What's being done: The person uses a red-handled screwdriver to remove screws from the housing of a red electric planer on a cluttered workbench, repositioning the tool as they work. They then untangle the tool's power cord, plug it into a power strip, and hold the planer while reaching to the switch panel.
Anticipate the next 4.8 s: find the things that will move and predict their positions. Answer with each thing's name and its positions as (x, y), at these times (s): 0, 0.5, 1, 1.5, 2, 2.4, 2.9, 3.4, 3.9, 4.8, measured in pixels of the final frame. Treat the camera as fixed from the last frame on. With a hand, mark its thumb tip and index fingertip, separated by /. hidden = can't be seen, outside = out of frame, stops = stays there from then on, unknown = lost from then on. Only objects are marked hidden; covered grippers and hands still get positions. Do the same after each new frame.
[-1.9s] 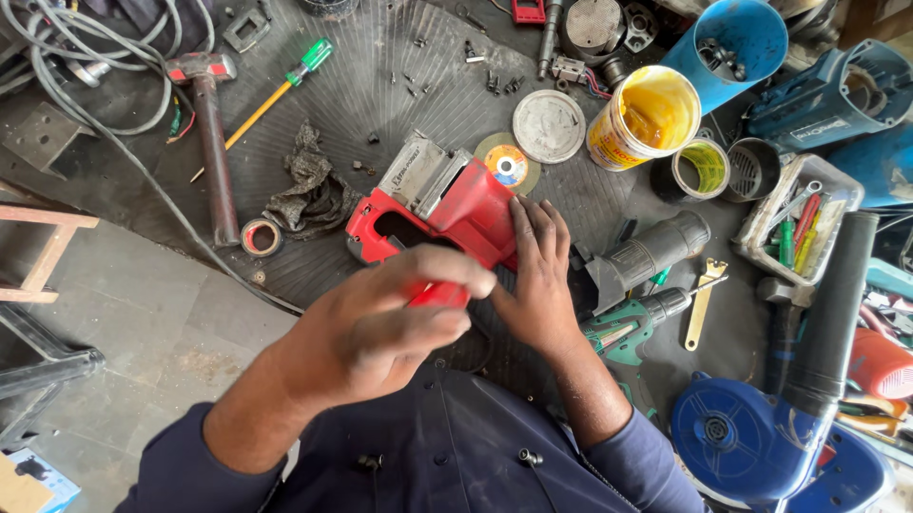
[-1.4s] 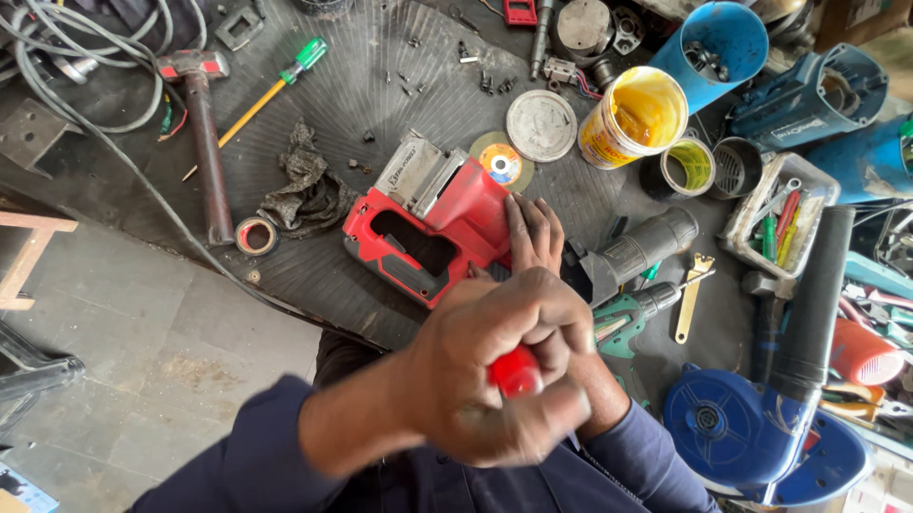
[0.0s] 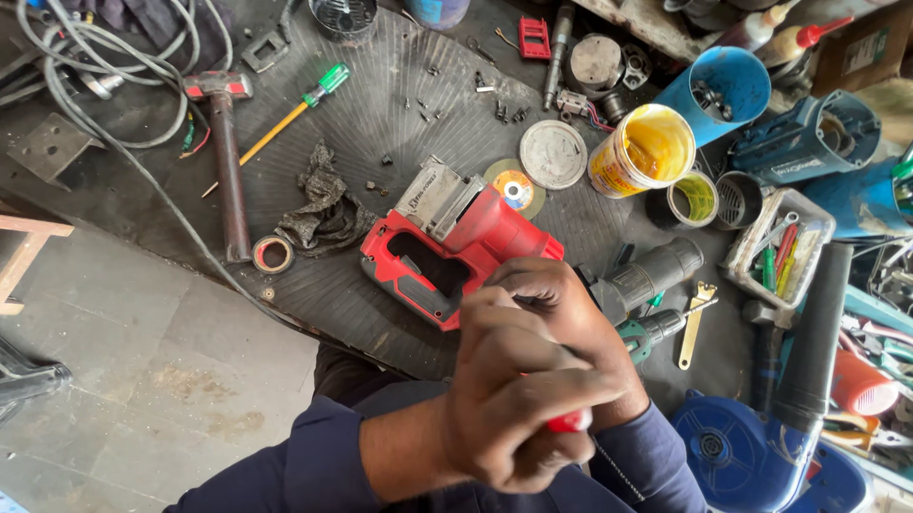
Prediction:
red-handled screwdriver: (559, 410) (554, 425) (506, 375) (538, 422) (555, 387) (547, 404) (511, 369) (511, 375) (529, 374) (507, 396)
left hand: (605, 446)/(597, 395) (638, 428)/(607, 415) (570, 483)/(566, 489) (572, 503)/(564, 478) (600, 399)/(598, 399) (607, 443)/(587, 440) outside/(538, 501) (565, 474)/(550, 479) (565, 433)/(563, 431) (580, 471)/(568, 469)
right hand: (492, 323)/(490, 309) (494, 315)/(484, 305) (609, 245)/(580, 223) (552, 243)/(540, 226) (543, 250)/(540, 234) (543, 255)/(541, 238) (551, 261)/(542, 238) (559, 261)/(545, 235) (554, 255)/(544, 231) (552, 254)/(544, 232)

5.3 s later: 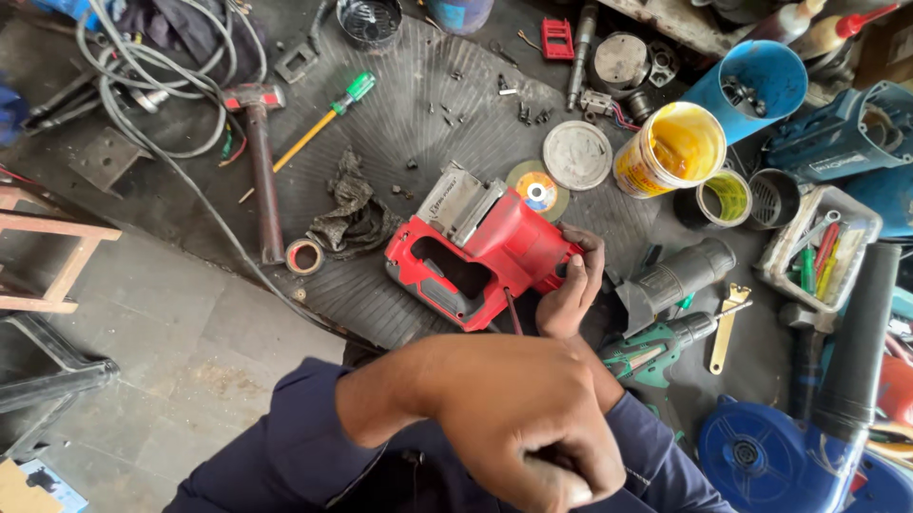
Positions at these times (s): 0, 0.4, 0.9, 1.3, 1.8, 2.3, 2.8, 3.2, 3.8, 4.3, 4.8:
red-handled screwdriver: (525, 363) (521, 356) (521, 357) (528, 358) (547, 377) (548, 365) (550, 333) (539, 339) (536, 353) (528, 346) (538, 343)
left hand: (569, 483)/(552, 466) (572, 480)/(553, 468) (555, 470)/(542, 464) (555, 452)/(545, 446) (615, 376)/(610, 379) (597, 352)/(592, 348) (618, 416)/(614, 423) (607, 433)/(591, 433) (568, 469)/(551, 453) (587, 455)/(560, 446) (590, 432)/(585, 434)

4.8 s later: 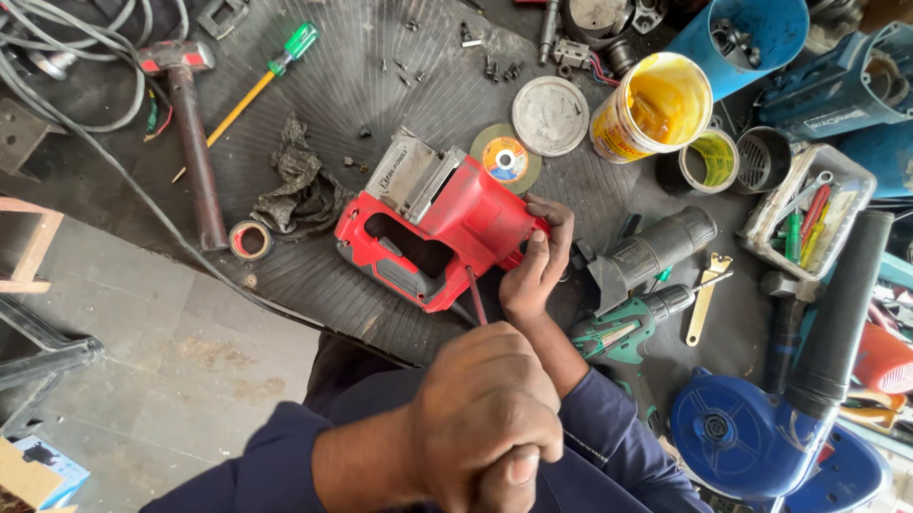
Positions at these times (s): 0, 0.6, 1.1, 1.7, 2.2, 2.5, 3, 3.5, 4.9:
red-handled screwdriver: (488, 339) (502, 415) (483, 364) (490, 348) (471, 382) (456, 373) (479, 391) (488, 358) (145, 290)
red electric planer: (435, 221) (435, 218) (435, 207) (431, 198) (437, 205) (435, 199) (431, 205) (438, 198) (447, 207)
left hand: (542, 444)/(537, 445) (525, 424)/(534, 404) (511, 418)/(479, 387) (514, 388)/(494, 364) (517, 409)/(502, 403) (485, 407)/(467, 402) (534, 364)/(495, 387) (520, 399)/(510, 362) (225, 273)/(0, 268)
right hand: (539, 231)/(530, 209) (496, 226)/(501, 208) (495, 217)/(502, 201) (490, 243)/(497, 205) (491, 260)/(509, 180) (495, 254)/(511, 177) (490, 267)/(505, 176) (499, 252)/(510, 173) (466, 236)/(513, 166)

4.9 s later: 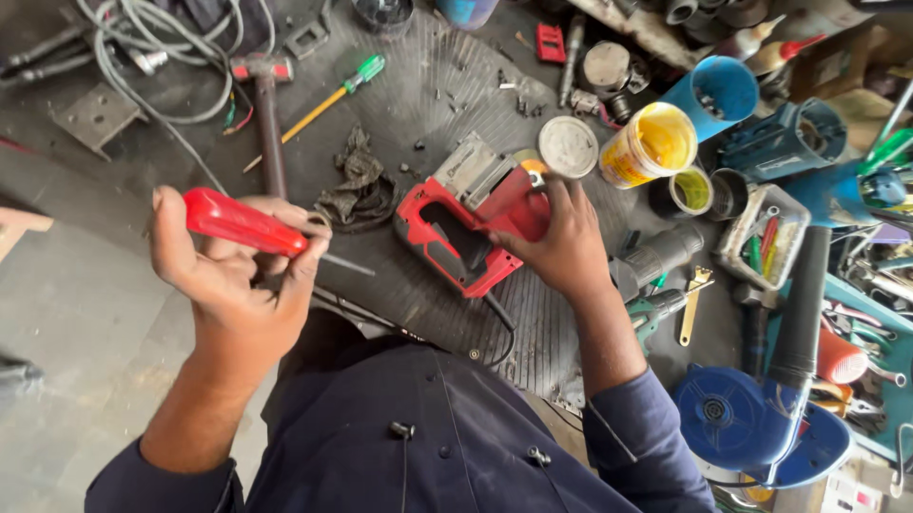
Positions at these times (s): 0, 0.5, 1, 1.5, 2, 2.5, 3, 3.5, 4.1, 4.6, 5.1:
red-handled screwdriver: (271, 235) (302, 212) (318, 217) (366, 222) (372, 229) (383, 262) (385, 246) (381, 215) (375, 220) (404, 279) (392, 243)
left hand: (323, 236)/(185, 190) (343, 219)/(209, 181) (356, 218)/(258, 194) (346, 227)/(363, 203) (331, 228)/(363, 218) (356, 260)/(398, 242) (360, 245)/(408, 244) (360, 230)/(381, 221) (387, 201)/(392, 229) (428, 350)/(435, 362) (417, 240)/(426, 238)
right hand: (494, 242)/(537, 185) (450, 226)/(523, 148) (449, 230)/(524, 150) (452, 231)/(524, 151) (452, 232)/(525, 150) (449, 228)/(525, 145) (451, 229)/(525, 146) (452, 229)/(528, 149) stops

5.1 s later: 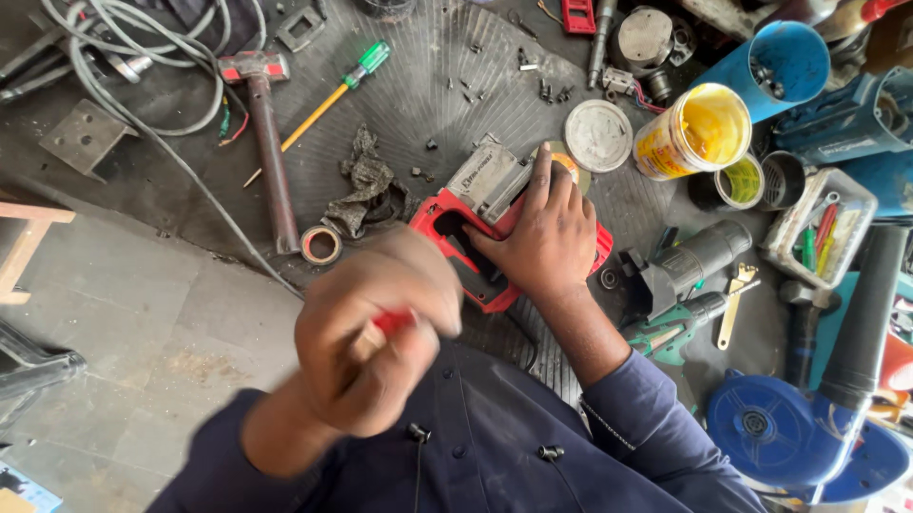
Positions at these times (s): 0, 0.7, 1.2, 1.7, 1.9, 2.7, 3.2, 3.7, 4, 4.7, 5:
red-handled screwdriver: (391, 319) (388, 306) (366, 292) (340, 269) (384, 322) (383, 306) (391, 284) (375, 295) (359, 269) (394, 280) (343, 228)
left hand: (422, 317)/(432, 308) (410, 377)/(416, 369) (363, 356)/(366, 336) (329, 262)/(355, 255) (417, 348)/(405, 364) (378, 321)/(390, 332) (357, 297)/(384, 304) (323, 324)/(344, 324) (372, 290)/(362, 318) (367, 257)/(394, 276) (341, 258)/(355, 265)

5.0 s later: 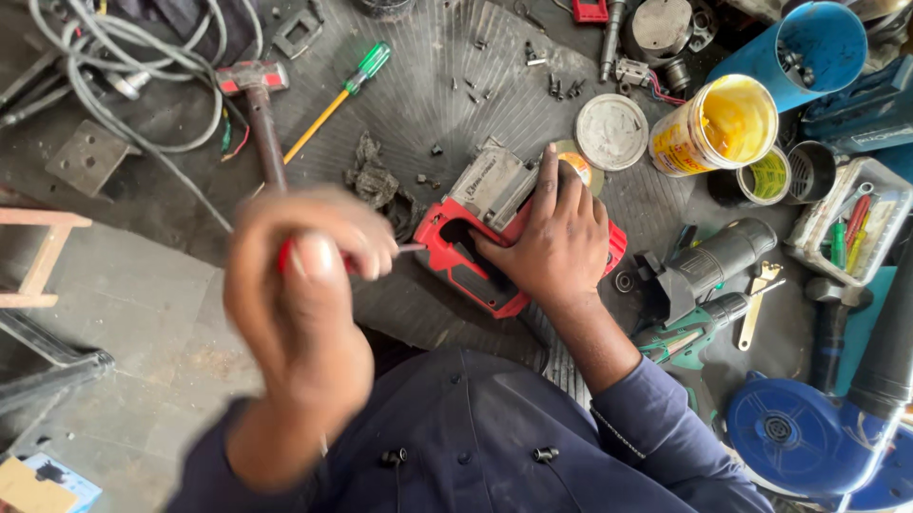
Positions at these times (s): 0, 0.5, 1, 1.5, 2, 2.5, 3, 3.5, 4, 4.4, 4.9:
red-handled screwdriver: (342, 256) (365, 298) (373, 326) (400, 321) (416, 308) (392, 311) (370, 267) (401, 259) (406, 303) (418, 287) (424, 302)
red electric planer: (509, 232) (508, 235) (505, 231) (506, 230) (517, 241) (515, 244) (515, 242) (517, 242) (521, 248) (523, 248) (524, 258)
left hand: (341, 290)/(357, 293) (302, 385)/(324, 390) (306, 378)/(340, 348) (380, 330)/(385, 319) (370, 422)/(376, 391) (352, 412)/(328, 399) (262, 330)/(285, 320) (341, 328)/(329, 343) (383, 359)/(376, 334) (408, 341)/(402, 322) (353, 385)/(362, 374)
right hand: (474, 239)/(555, 144) (473, 242)/(553, 145) (468, 240)/(549, 143) (470, 240)/(549, 140) (484, 253)/(560, 155) (486, 253)/(564, 157) (480, 246)/(564, 154) (480, 246)/(565, 156) (481, 255)/(559, 165) (481, 254)/(555, 173) (480, 271)/(559, 181)

